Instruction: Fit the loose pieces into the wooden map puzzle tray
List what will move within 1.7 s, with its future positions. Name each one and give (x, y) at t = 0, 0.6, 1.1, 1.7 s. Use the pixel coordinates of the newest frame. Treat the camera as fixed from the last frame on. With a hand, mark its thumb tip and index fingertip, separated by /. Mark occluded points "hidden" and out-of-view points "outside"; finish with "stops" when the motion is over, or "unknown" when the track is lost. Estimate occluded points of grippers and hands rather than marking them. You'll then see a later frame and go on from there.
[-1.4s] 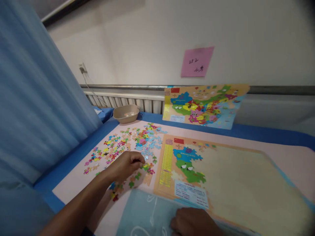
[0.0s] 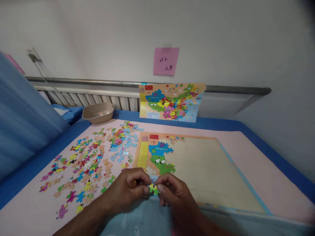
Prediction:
left hand: (151, 189)/(149, 189) (150, 187)/(152, 188) (149, 182)/(148, 181) (152, 184)/(149, 185)
right hand: (157, 184)/(156, 187) (159, 182)/(155, 183) (153, 196)/(150, 185) (153, 198)/(151, 189)

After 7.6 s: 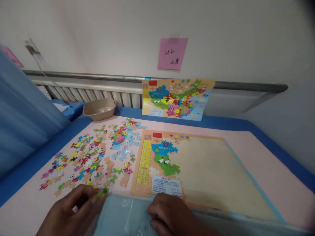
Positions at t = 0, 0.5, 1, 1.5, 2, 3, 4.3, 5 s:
green and tan puzzle piece: hidden (149, 196) (155, 205) (154, 205) (155, 199) (167, 195) (183, 176) (183, 176)
right hand: (156, 223)/(151, 220) (158, 203)/(154, 204) (157, 203)/(158, 207) (160, 209)/(163, 213) (161, 207)/(156, 199) (173, 201)/(168, 192) (188, 182)/(182, 175) (189, 180)/(186, 177)

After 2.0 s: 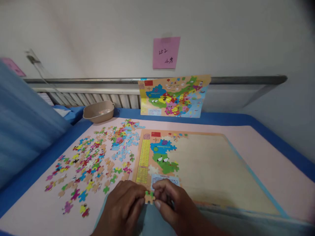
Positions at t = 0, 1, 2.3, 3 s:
green and tan puzzle piece: (150, 196) (163, 192) (179, 174) (179, 173)
left hand: (140, 196)/(146, 199) (146, 200)/(150, 199) stops
right hand: (157, 204)/(151, 196) (168, 197)/(164, 189) (184, 179)/(179, 173) (185, 177)/(182, 174)

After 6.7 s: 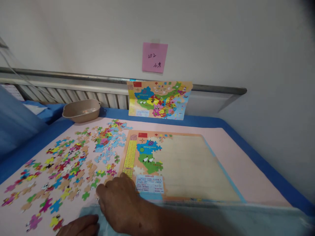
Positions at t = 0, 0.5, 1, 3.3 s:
right hand: (100, 203)/(102, 197) (104, 211)/(103, 217) (102, 205)/(97, 208) unknown

